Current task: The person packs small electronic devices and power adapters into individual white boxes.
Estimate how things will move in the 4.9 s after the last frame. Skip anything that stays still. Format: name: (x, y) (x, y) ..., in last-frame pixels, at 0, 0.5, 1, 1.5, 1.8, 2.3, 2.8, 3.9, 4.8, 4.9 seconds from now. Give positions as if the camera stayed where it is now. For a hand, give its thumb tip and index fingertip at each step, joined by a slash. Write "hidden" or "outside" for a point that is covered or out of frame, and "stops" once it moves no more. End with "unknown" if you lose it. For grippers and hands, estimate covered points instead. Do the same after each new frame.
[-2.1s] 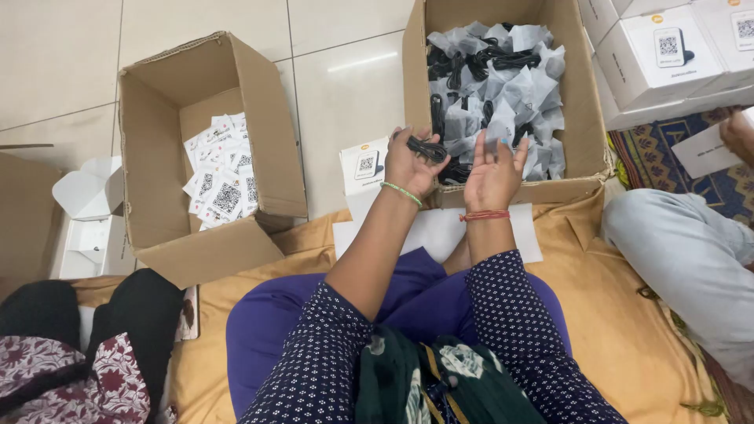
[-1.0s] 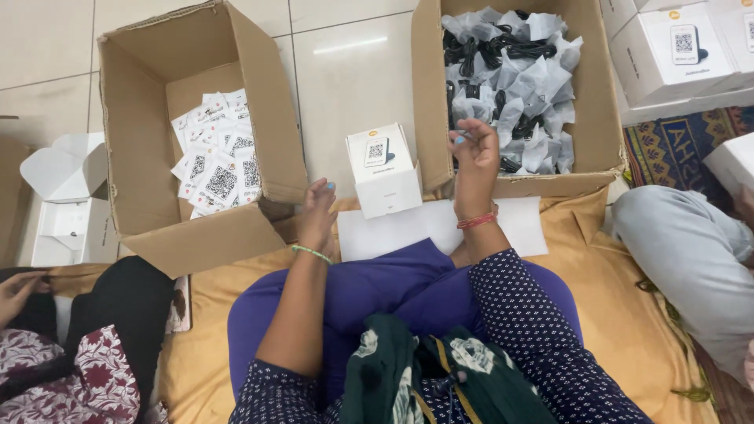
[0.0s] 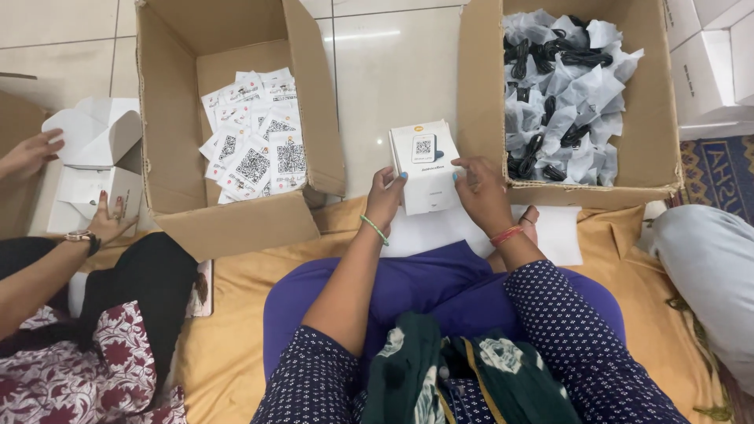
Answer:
white product box with QR picture: (425, 166) (424, 165) (417, 155) (413, 154) (409, 154) (407, 153) (403, 151) (408, 164) stops
left hand: (403, 175)/(392, 168) (413, 176)/(388, 168) (392, 163)/(398, 169) (389, 164)/(396, 169) (389, 166)/(397, 168) (386, 161)/(391, 165) (383, 162)/(391, 166) (397, 173)/(393, 184) (394, 190)/(372, 167) (395, 184)/(365, 171)
right hand: (458, 181)/(457, 164) (437, 194)/(464, 149) (478, 171)/(468, 162) (423, 193)/(415, 181) (399, 190)/(400, 176) (406, 189)/(403, 185) (400, 171)/(398, 160) (441, 245)/(428, 241) (442, 199)/(435, 168) (434, 200)/(435, 163)

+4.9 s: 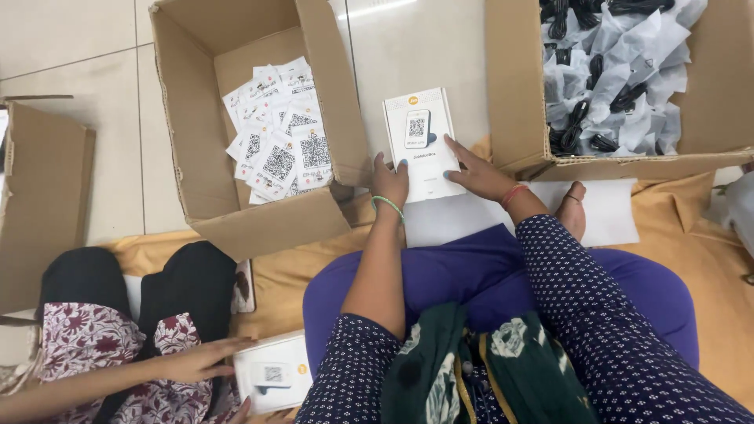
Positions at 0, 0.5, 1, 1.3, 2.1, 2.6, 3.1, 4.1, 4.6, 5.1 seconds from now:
white product box with QR picture: (421, 144) (435, 151) (435, 143) (432, 142) (434, 140) (423, 142) (558, 101) (750, 335) hidden hidden
white product box with QR picture: (273, 372) (273, 372) (273, 372) (273, 372) (273, 372) (273, 372) (273, 372) (273, 372) (279, 366) (268, 353)
left hand: (406, 162)/(375, 152) (406, 155)/(390, 141) (397, 148)/(396, 133) (398, 146)/(397, 132) (398, 156)/(392, 138) (402, 155)/(381, 136) (501, 161)/(477, 116) (551, 157)/(523, 125) (265, 335)/(232, 350) (264, 356)/(258, 355)
right hand: (448, 176)/(445, 137) (470, 165)/(460, 129) (467, 159)/(464, 123) (463, 158)/(460, 115) (465, 159)/(459, 115) (448, 151)/(449, 128) (590, 124)/(608, 63) (684, 208)/(695, 178) (251, 357)/(213, 331) (280, 339)/(272, 309)

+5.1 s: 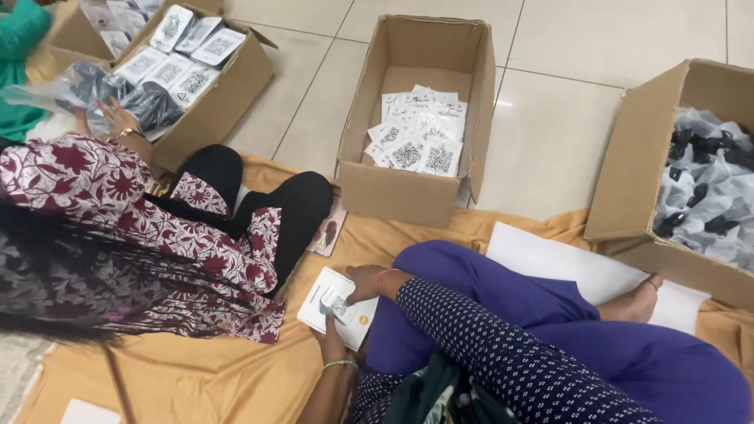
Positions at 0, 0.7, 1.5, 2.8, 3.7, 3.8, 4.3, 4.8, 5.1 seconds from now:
white product box with QR picture: (339, 309) (515, 251) (747, 249) (599, 190) (594, 192) (589, 192) (582, 183) (608, 178) (609, 180)
left hand: (329, 311)/(316, 311) (476, 264)/(448, 210) (699, 258)/(646, 188) (562, 179)/(557, 164) (573, 206)/(546, 186) (568, 206)/(541, 185) (536, 202)/(533, 173) (564, 210)/(588, 183) (561, 189)/(588, 174)
right hand: (349, 305)/(349, 278) (543, 219)/(533, 211) outside (632, 210)/(625, 215) (590, 212)/(578, 221) (588, 214)/(578, 225) (618, 208)/(599, 211) (654, 190)/(623, 200) (598, 218)/(591, 210)

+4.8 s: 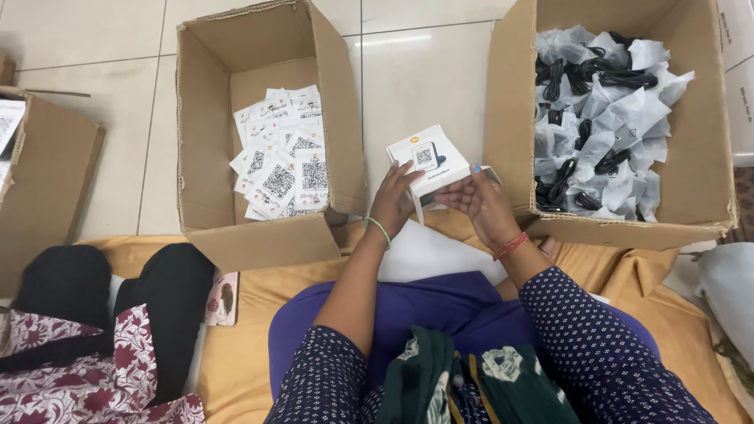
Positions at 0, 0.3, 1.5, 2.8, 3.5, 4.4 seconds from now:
white product box with QR picture: (430, 167) (431, 170) (449, 165) (451, 166) (446, 171) (468, 166)
power adapter in white wrapping: hidden hidden hidden hidden (465, 203) (600, 137)
coiled black cable: hidden hidden hidden hidden (444, 201) (566, 124)
left hand: (412, 204)/(421, 171) (397, 187)/(413, 166) (417, 192)/(418, 161) (421, 188)/(428, 159) (415, 203)/(432, 170) (577, 123)/(574, 101)
right hand: (475, 168)/(453, 184) (437, 210)/(432, 200) (432, 185)/(434, 164) (430, 185)/(433, 165) (458, 222)/(462, 197) (606, 130)/(602, 129)

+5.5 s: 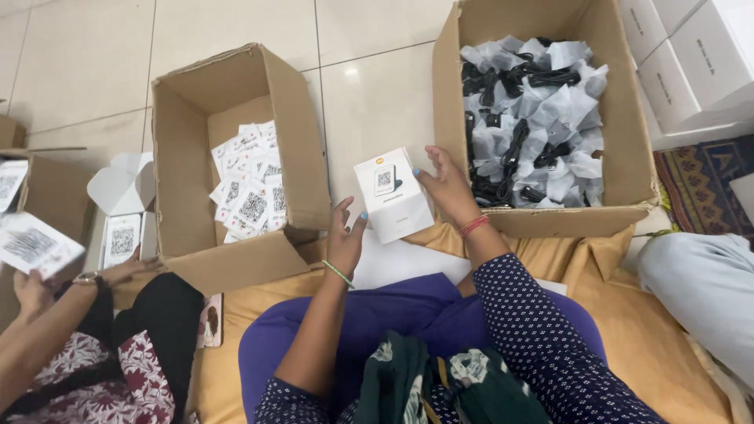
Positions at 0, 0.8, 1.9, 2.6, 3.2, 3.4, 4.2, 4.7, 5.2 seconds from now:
white product box with QR picture: (394, 194) (391, 196) (384, 187) (381, 185) (379, 187) (380, 187) (384, 192) (387, 195) (381, 200)
left hand: (367, 215)/(353, 196) (386, 216)/(364, 196) (357, 196)/(354, 187) (358, 198)/(354, 191) (359, 198)/(356, 191) (361, 199)/(358, 192) (378, 202)/(361, 177) (368, 202)/(371, 201) (377, 209)/(368, 206)
right hand: (419, 169)/(428, 146) (415, 236)/(422, 183) (418, 167)/(424, 168) (418, 169)/(422, 178) (414, 171)/(423, 168) (418, 174)/(422, 149) (414, 195)/(415, 177) (421, 214)/(426, 190) (401, 219)/(407, 184)

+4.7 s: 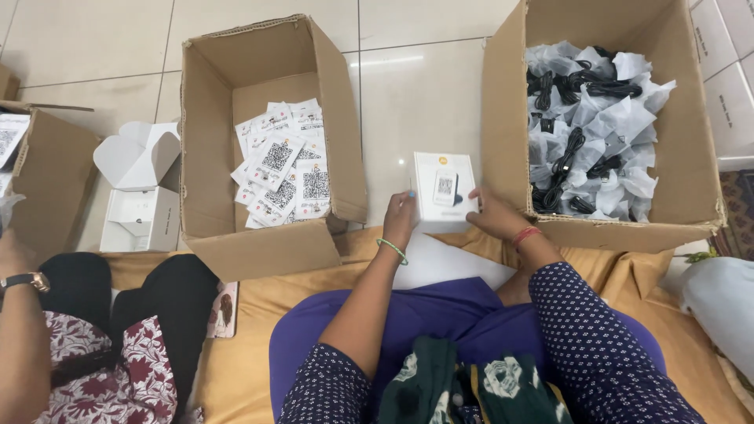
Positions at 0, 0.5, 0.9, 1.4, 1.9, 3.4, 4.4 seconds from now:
white product box with QR picture: (444, 191) (437, 196) (436, 202) (440, 198) (455, 193) (751, 401) (733, 423)
left hand: (414, 197)/(413, 196) (421, 205)/(407, 201) (421, 207)/(402, 209) (425, 205)/(402, 206) (423, 204)/(406, 198) (692, 352)/(680, 362) (434, 212)/(440, 206)
right hand: (469, 214)/(474, 190) (449, 217)/(456, 183) (454, 214)/(463, 191) (456, 209)/(466, 191) (464, 198)/(473, 174) outside/(746, 368) (482, 225)/(482, 200)

